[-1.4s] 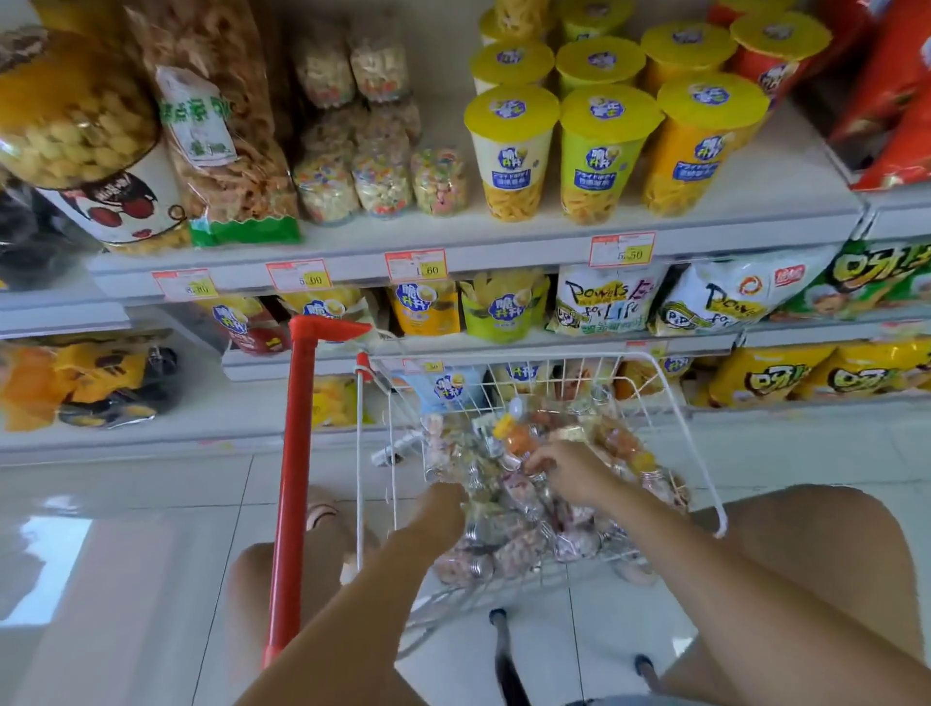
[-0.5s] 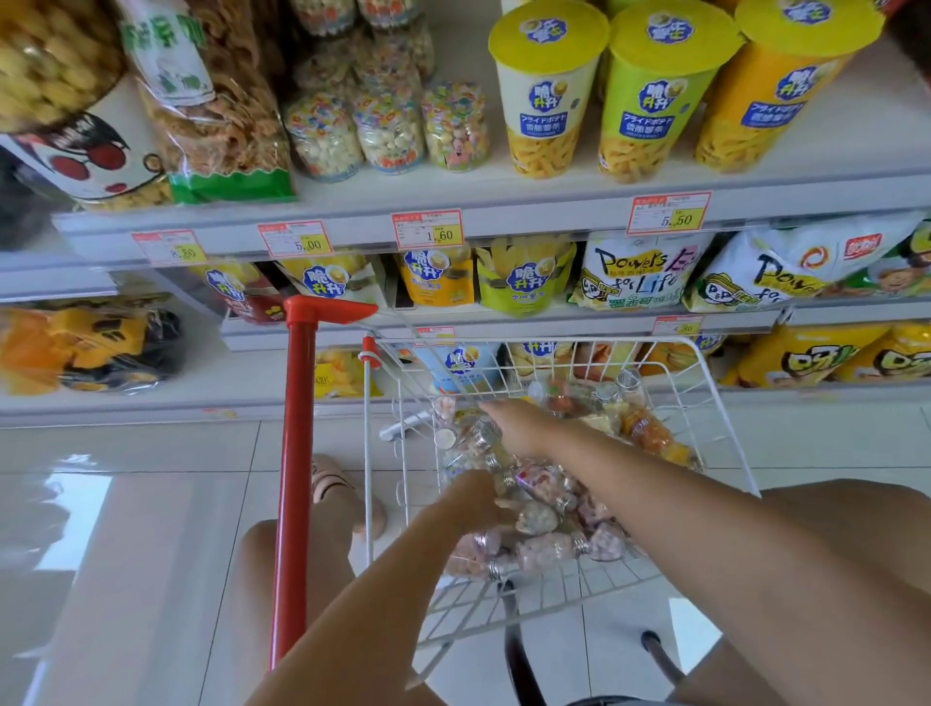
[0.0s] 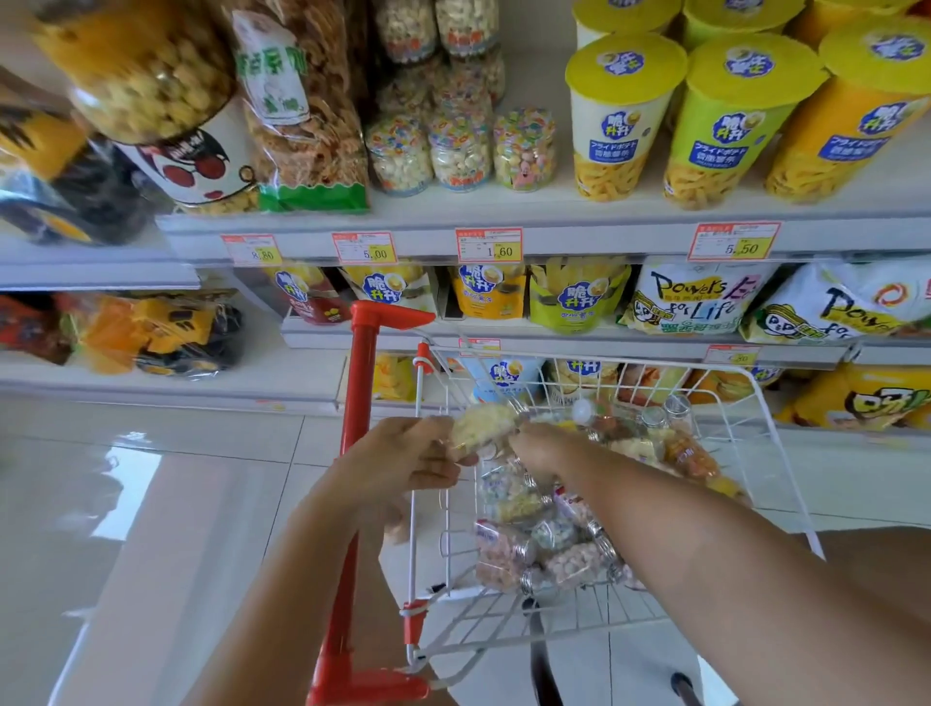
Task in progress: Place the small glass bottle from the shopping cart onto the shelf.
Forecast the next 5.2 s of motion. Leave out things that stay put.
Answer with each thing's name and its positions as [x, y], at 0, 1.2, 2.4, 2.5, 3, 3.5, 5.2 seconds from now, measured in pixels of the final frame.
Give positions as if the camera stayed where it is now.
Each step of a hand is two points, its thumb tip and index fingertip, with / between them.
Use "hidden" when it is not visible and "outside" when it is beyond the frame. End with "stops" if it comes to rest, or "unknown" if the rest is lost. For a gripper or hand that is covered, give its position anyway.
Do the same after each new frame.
small glass bottle of yellow candy: [483, 426] [278, 127] outside outside outside outside hidden
small glass bottle of yellow candy: hidden [500, 26] outside outside outside outside hidden
left hand: [452, 425]/[471, 446] [251, 120]/[299, 107] outside outside outside outside [583, 517]/[592, 497]
right hand: [524, 446]/[516, 432] outside outside outside outside outside [645, 531]/[618, 480]

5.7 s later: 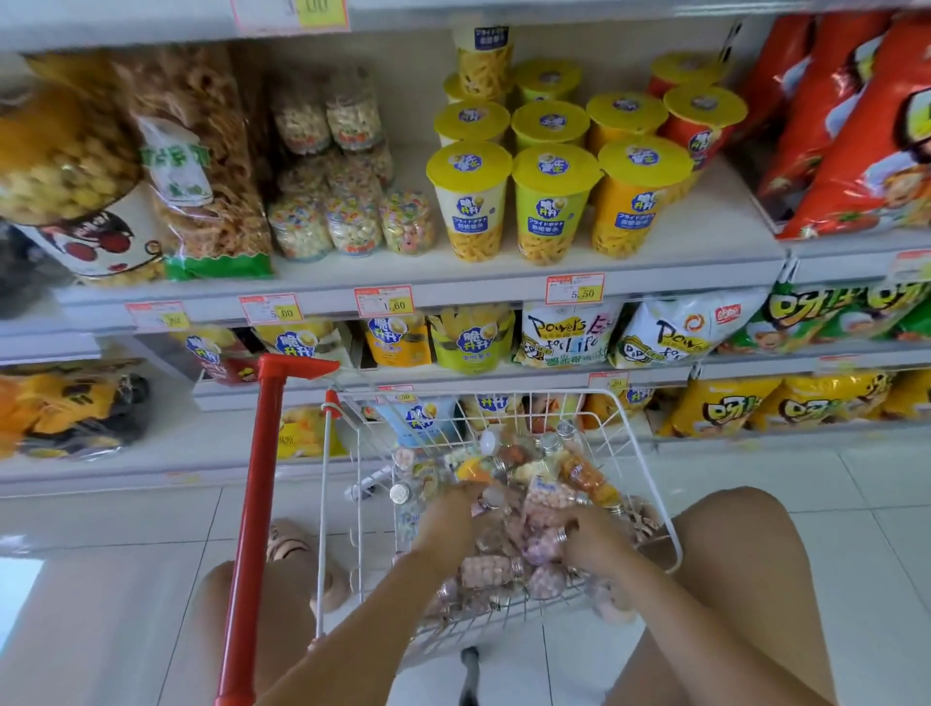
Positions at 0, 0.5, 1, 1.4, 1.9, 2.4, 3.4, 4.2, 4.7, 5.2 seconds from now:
small glass bottle of pink candy: [492, 527] [325, 370] outside outside outside outside outside stops
small glass bottle of pink candy: [547, 543] [461, 341] outside outside outside outside outside stops
left hand: [500, 517]/[497, 492] [298, 294]/[344, 323] outside outside outside outside [316, 270]/[284, 334] [415, 523]/[429, 522] [449, 452]/[445, 439] [476, 464]/[457, 466]
right hand: [559, 549]/[548, 519] [492, 347]/[484, 314] outside outside outside outside [383, 206]/[424, 223] [527, 479]/[510, 458] [494, 490]/[483, 452] [498, 493]/[503, 477]

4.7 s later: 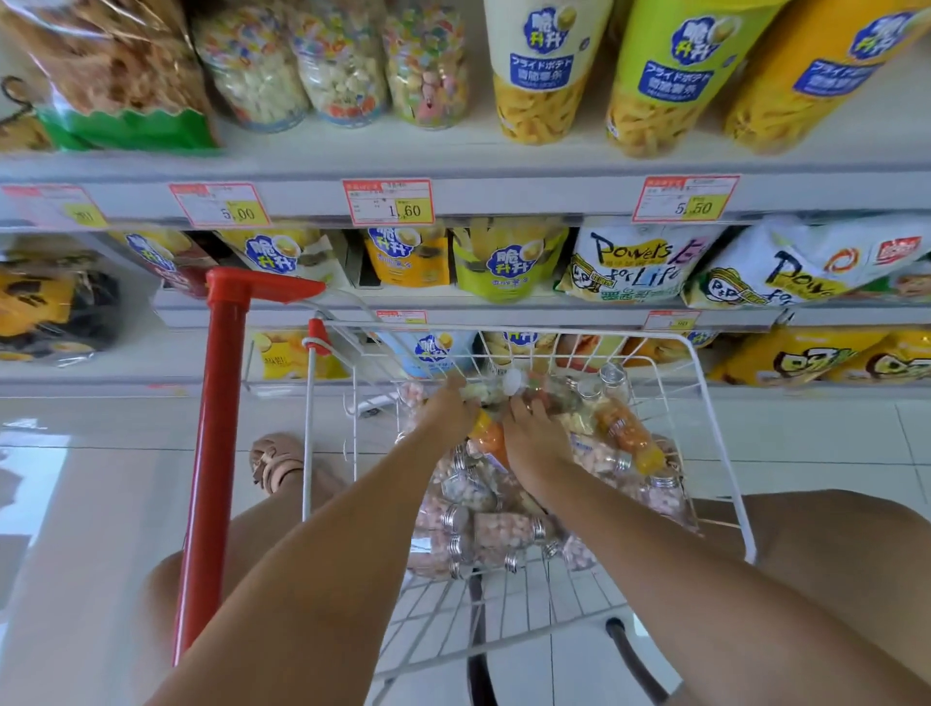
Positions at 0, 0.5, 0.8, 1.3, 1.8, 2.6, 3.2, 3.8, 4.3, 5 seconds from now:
small glass bottle of multicolored candy: hidden hidden [490, 434] [276, 161] hidden hidden hidden outside outside outside
small glass bottle of multicolored candy: hidden [521, 434] [538, 398] [523, 98] hidden hidden outside outside outside outside
left hand: [469, 399]/[464, 381] [500, 415]/[476, 413] [492, 400]/[477, 421] [316, 240]/[331, 274] unknown
right hand: [519, 448]/[509, 401] [527, 456]/[532, 435] [565, 387]/[562, 389] [423, 158]/outside unknown

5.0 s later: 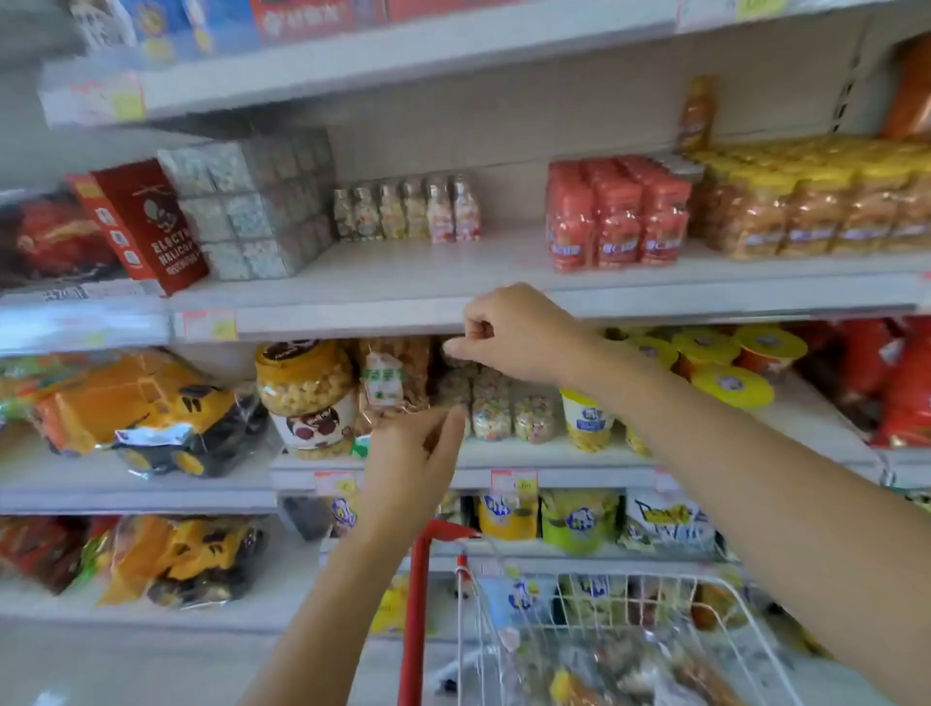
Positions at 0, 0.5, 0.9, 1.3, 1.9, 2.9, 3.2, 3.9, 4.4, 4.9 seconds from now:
small glass bottle of pink candy: hidden hidden hidden hidden [547, 515] [439, 240] [441, 234] stops
small glass bottle of pink candy: hidden hidden hidden hidden [674, 543] [471, 237] [470, 230] [468, 221] [472, 227] [472, 227]
left hand: [459, 404]/[436, 456] outside outside outside [569, 533]/[561, 527] [446, 251]/[430, 238] [441, 254]/[430, 253] [446, 242]/[430, 257] [515, 444]/[490, 496] outside/[582, 696]
right hand: [445, 345]/[486, 350] outside/[668, 688] outside outside [666, 515]/[641, 531] [471, 239]/[485, 242] [473, 248]/[490, 237] [480, 237]/[488, 235] [540, 413]/[561, 420] [735, 700]/[721, 692]

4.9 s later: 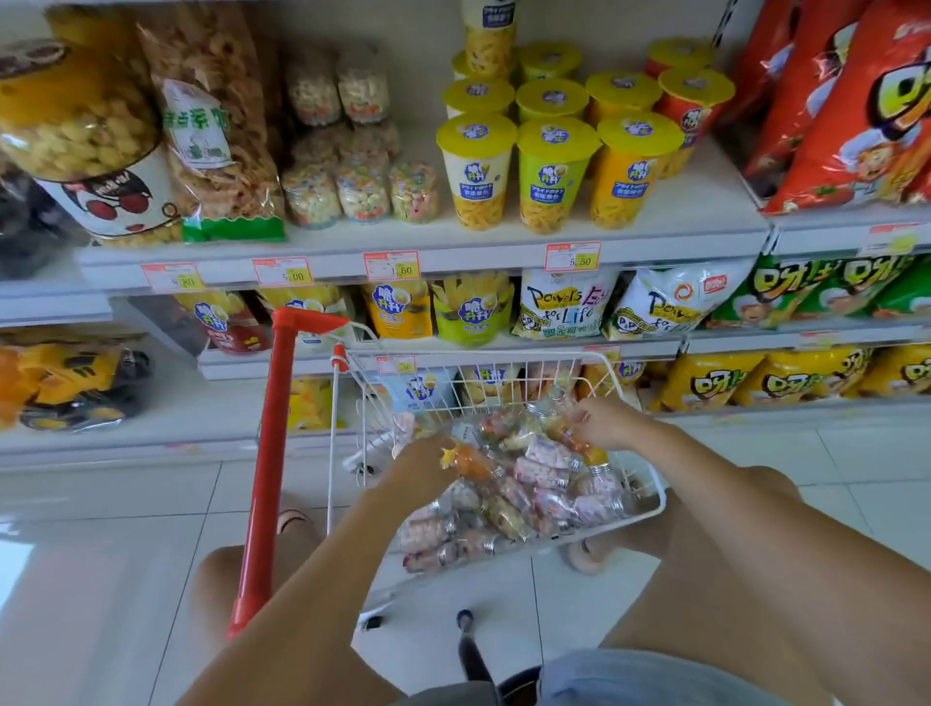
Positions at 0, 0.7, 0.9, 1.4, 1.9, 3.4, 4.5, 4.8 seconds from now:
orange candy bottle with yellow cap: [467, 460] [467, 460] [467, 460] [474, 465] [451, 372] outside outside outside
small glass bottle of pink candy: [553, 454] [533, 447] [530, 448] [527, 456] [530, 363] outside outside outside
left hand: [457, 467]/[453, 441] [466, 455]/[443, 441] [485, 432]/[471, 448] [474, 465]/[469, 459] [451, 367]/[443, 384] outside outside outside
right hand: [581, 428]/[572, 425] [545, 466]/[547, 444] [543, 470]/[546, 444] [527, 478]/[535, 458] [538, 367]/[536, 361] outside outside outside

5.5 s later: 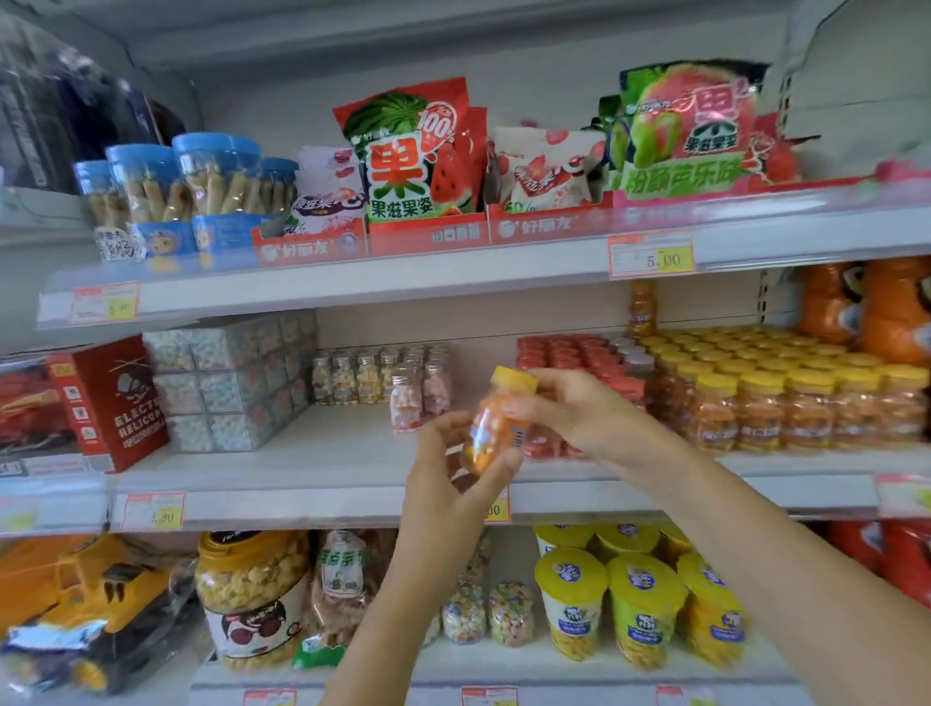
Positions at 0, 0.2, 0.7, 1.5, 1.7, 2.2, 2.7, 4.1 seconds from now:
orange candy bottle with yellow cap: [498, 419] [592, 404] [731, 329] [682, 302] [675, 303] [675, 309] [675, 309] hidden
left hand: [514, 449]/[484, 421] [610, 448]/[588, 430] [655, 379]/[634, 361] [527, 363]/[543, 378] [530, 363]/[534, 366] [531, 372]/[522, 374] outside outside
right hand: [492, 404]/[489, 401] [608, 393]/[583, 376] [718, 342]/[721, 340] [668, 315]/[682, 303] [672, 328]/[679, 313] [685, 313]/[697, 308] outside outside

